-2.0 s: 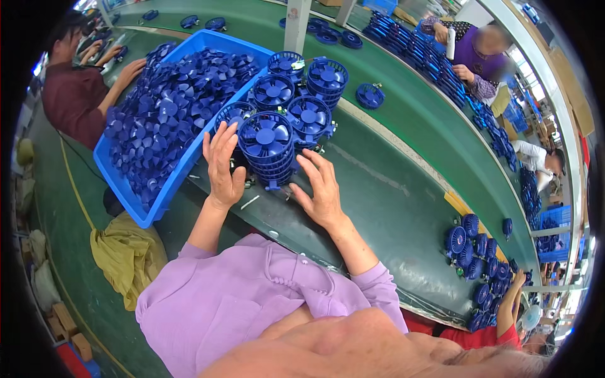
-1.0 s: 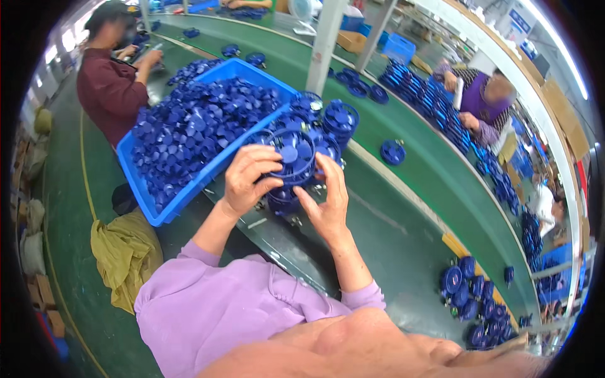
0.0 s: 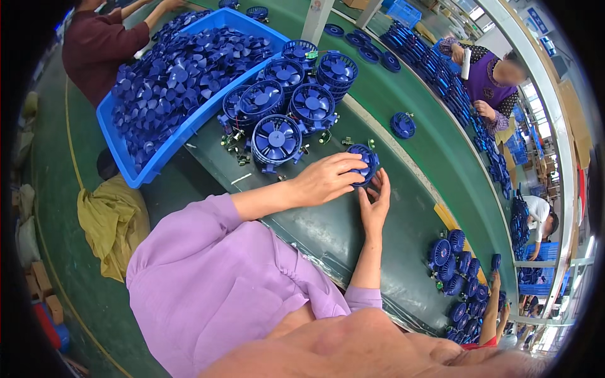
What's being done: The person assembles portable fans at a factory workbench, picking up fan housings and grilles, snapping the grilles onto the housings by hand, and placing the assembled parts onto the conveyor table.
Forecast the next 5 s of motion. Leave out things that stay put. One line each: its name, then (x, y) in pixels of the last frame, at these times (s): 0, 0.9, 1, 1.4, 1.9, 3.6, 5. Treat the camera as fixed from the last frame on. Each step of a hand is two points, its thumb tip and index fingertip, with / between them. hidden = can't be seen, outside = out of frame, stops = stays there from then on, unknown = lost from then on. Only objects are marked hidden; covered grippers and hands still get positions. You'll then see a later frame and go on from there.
blue fan housing: (362, 165) (356, 166) (357, 167) (344, 162) (351, 147) stops
blue fan housing: (403, 125) (403, 125) (403, 125) (403, 125) (440, 153) (371, 171) (371, 171)
left hand: (351, 189)/(359, 180) (242, 114)/(253, 107) (244, 112)/(254, 104) (326, 179)/(341, 174) (360, 159)/(370, 143) (351, 150)/(356, 129) (353, 148)/(357, 129)
right hand: (359, 189)/(382, 170) (354, 189)/(375, 169) (355, 189)/(375, 170) (348, 187)/(368, 164) (410, 162)/(420, 154) (424, 103)/(422, 102) (425, 124)/(427, 116)

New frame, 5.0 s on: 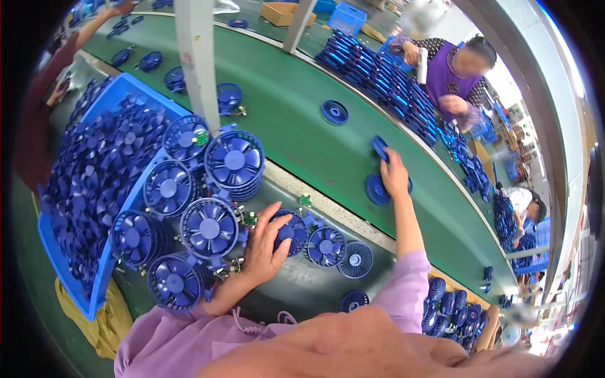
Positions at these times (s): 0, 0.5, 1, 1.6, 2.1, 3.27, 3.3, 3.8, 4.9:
blue fan housing: (286, 233) (286, 233) (286, 233) (286, 233) (286, 233) (297, 230) (297, 231) (303, 222) (365, 271)
round blue fan grille: (334, 112) (334, 112) (334, 112) (358, 131) (376, 243) (394, 335) (395, 334) (397, 338) (418, 348)
left hand: (289, 242)/(289, 216) (291, 240)/(290, 216) (291, 239)/(290, 215) (291, 239)/(291, 215) (288, 239)/(286, 215) (311, 251)/(316, 231) (309, 252)/(313, 231) (313, 242)/(316, 230) (343, 208)/(360, 217)
right hand: (384, 162)/(386, 151) (384, 249)/(384, 234) (410, 203)/(424, 193) (349, 135)/(363, 119) (357, 233)/(362, 207) (357, 256)/(360, 243) (357, 255)/(360, 243) (364, 261)/(368, 249) (335, 267)/(368, 234)

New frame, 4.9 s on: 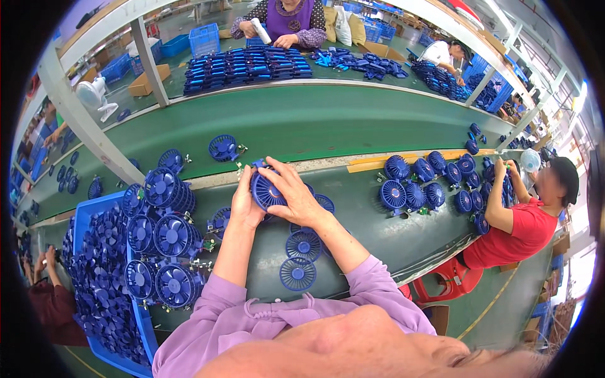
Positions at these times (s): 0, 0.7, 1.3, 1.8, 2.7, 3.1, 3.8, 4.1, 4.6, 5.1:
blue fan housing: (265, 186) (283, 184) (270, 186) (325, 142) (367, 143) stops
blue fan housing: (223, 147) (223, 147) (223, 147) (266, 138) (275, 153) (284, 180) (282, 170) (320, 139) (338, 148) (338, 148)
blue fan housing: (170, 162) (170, 162) (170, 162) (170, 162) (170, 162) (170, 162) (170, 162) (170, 162) (263, 151) (295, 170)
round blue fan grille: (268, 189) (286, 183) (274, 185) (325, 142) (367, 142) stops
round blue fan grille: hidden hidden (303, 195) (303, 195) (306, 162) (281, 179) (284, 169) (320, 139) (337, 148) (337, 148)
round blue fan grille: (321, 206) (321, 206) (321, 206) (321, 206) (321, 206) (321, 206) (321, 206) (321, 206) (327, 210) (304, 175)
left hand: (247, 166)/(265, 162) (291, 191)/(282, 176) (257, 182)/(263, 170) (273, 143)/(261, 135) (268, 164)/(268, 149) (254, 164)/(272, 160) (287, 167)/(270, 147) (276, 143)/(270, 126) (256, 139)/(254, 135) (266, 152)/(272, 150)
right hand: (268, 206)/(268, 166) (297, 174)/(271, 169) (276, 197)/(268, 168) (314, 144)/(329, 128) (301, 161)/(301, 150) (276, 182)/(272, 158) (295, 160)/(276, 151) (319, 132)/(331, 120) (325, 215)/(329, 194) (287, 177)/(296, 166)

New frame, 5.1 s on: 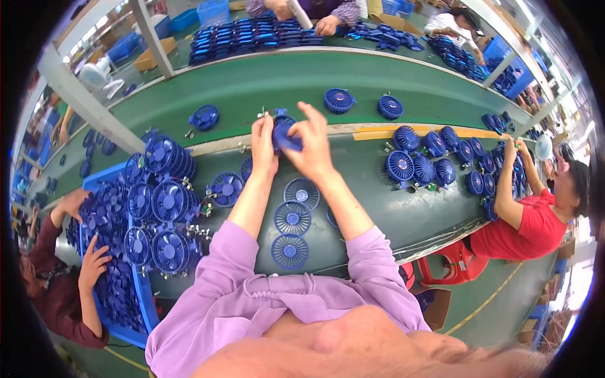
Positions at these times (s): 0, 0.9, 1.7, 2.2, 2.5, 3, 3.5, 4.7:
blue fan housing: (251, 170) (251, 170) (251, 170) (266, 169) (268, 167) (270, 148) (329, 108) (400, 111)
blue fan housing: (283, 132) (253, 157) (341, 98) stops
blue fan housing: (205, 117) (205, 117) (205, 117) (205, 117) (205, 117) (205, 117) (275, 104) (288, 151)
round blue fan grille: (290, 136) (266, 151) (338, 97) stops
round blue fan grille: (302, 195) hidden (299, 196) (272, 162) (269, 167) (272, 148) (329, 108) (400, 111)
round blue fan grille: (336, 215) (336, 215) (336, 215) (336, 215) (336, 215) (336, 215) (336, 215) (294, 149)
left hand: (266, 118)/(272, 116) (290, 147)/(277, 131) (259, 156)/(253, 139) (259, 157)/(254, 154) (259, 150)/(258, 148) (269, 141)/(268, 127) (294, 109)/(281, 103) (267, 137)/(286, 132)
right hand: (285, 143)/(295, 131) (303, 128)/(280, 128) (303, 193)/(303, 168) (278, 166)/(288, 155) (267, 186)/(269, 160) (284, 148)/(280, 128) (323, 116)/(338, 95) (294, 141)/(298, 121)

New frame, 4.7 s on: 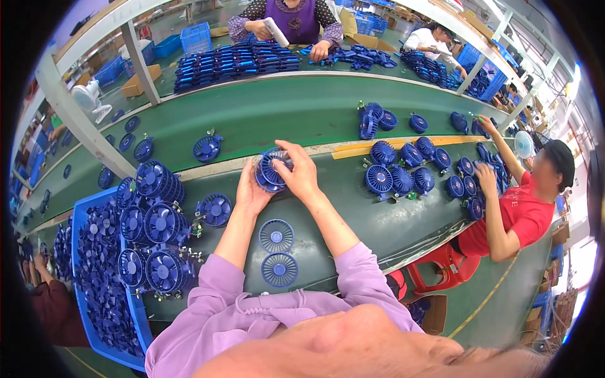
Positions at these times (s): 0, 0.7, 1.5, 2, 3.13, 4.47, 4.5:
blue fan housing: (216, 210) (216, 210) (216, 210) (216, 210) (216, 210) (216, 210) (249, 209)
blue fan housing: (271, 171) (250, 163) (320, 133) stops
blue fan housing: (206, 148) (206, 148) (240, 144) (249, 153) (261, 149) (284, 138) (284, 138)
round blue fan grille: (276, 167) (252, 162) (319, 133) stops
round blue fan grille: (276, 236) (276, 236) (274, 237) (279, 212) (271, 141) (283, 137) (283, 137)
round blue fan grille: (279, 269) (279, 269) (279, 269) (279, 269) (279, 269) (282, 183) (281, 181)
left hand: (251, 159)/(269, 154) (248, 165)/(246, 155) (236, 141)/(231, 133) (242, 144)/(241, 141) (256, 147)/(256, 139) (250, 190)/(257, 178) (246, 190)/(252, 178)
right hand: (276, 162)/(279, 142) (256, 170)/(253, 152) (281, 258)/(263, 227) (281, 199)/(285, 188) (267, 156)/(266, 133) (282, 192)/(281, 174) (282, 189)/(280, 174)

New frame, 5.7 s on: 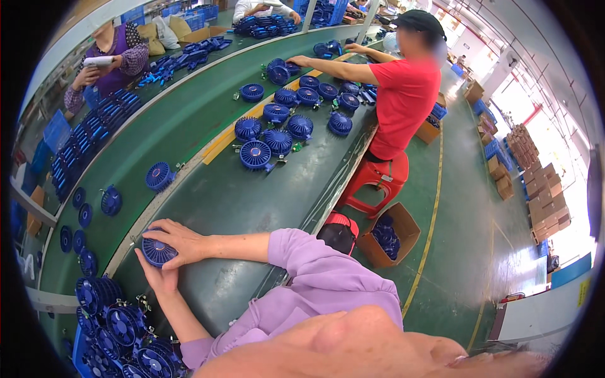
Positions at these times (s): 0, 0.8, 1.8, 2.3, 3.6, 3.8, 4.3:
blue fan housing: (159, 249) (149, 242) (174, 139) (183, 135) stops
blue fan housing: (111, 200) (111, 200) (111, 200) (155, 168) (165, 204) (166, 201) (161, 212)
round blue fan grille: (159, 246) (151, 241) (175, 139) (183, 135) stops
round blue fan grille: hidden hidden hidden hidden (136, 196) (142, 216) (135, 238)
left hand: (137, 248)/(151, 233) (151, 244)/(135, 236) (171, 228)/(163, 221) (143, 233)/(136, 228) (124, 243)/(128, 228) (125, 239)/(129, 222) (123, 247)/(123, 235)
right hand: (169, 268)/(148, 231) (160, 242)/(147, 226) (173, 156)/(167, 141) (149, 192)/(147, 183) (138, 192)/(131, 187) (137, 206)/(124, 201) (141, 255)/(122, 233)

